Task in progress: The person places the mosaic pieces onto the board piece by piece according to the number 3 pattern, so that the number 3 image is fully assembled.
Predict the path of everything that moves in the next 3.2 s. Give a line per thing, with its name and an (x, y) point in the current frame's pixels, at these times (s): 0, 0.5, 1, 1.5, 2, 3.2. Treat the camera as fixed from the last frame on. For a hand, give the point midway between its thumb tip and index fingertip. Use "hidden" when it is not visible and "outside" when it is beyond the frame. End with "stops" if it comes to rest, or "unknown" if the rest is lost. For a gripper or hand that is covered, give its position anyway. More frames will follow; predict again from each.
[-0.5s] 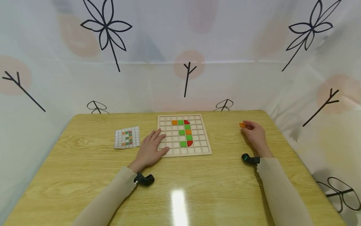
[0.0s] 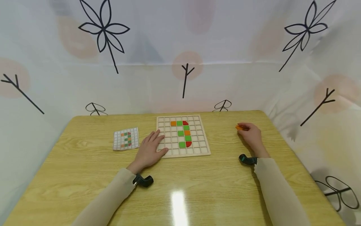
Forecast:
orange square mosaic tile: (239, 127) (238, 128) (231, 129) (212, 134) (195, 140) (175, 146)
right hand: (244, 127) (243, 128) (235, 129) (215, 136) (198, 143) (180, 147)

